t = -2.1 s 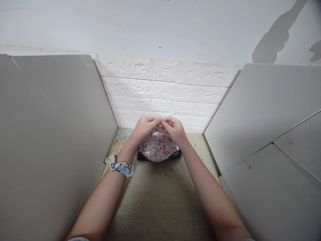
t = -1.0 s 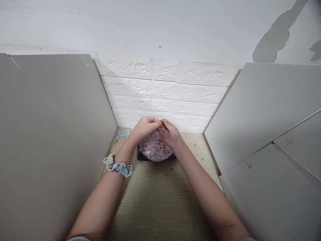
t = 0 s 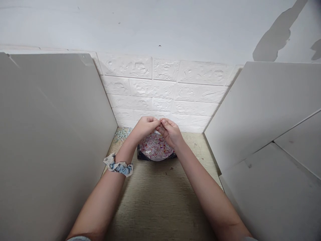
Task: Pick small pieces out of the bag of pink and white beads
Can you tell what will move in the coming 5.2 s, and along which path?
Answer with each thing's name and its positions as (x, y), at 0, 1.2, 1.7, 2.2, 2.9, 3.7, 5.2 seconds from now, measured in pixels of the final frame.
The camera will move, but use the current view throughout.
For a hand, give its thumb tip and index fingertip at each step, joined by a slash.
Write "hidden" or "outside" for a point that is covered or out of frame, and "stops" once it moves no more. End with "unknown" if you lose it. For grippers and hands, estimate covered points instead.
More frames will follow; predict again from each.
left hand: (162, 122)/(157, 128) (166, 123)/(162, 129) (165, 121)/(164, 127) (163, 120)/(160, 124) (162, 120)/(161, 125) (165, 124)/(162, 131) (163, 125)/(157, 130)
right hand: (161, 120)/(160, 121) (164, 120)/(164, 123) (165, 118)/(167, 127) (162, 142)/(161, 145) (161, 147)/(161, 151) (165, 122)/(164, 122) (164, 123)/(161, 124)

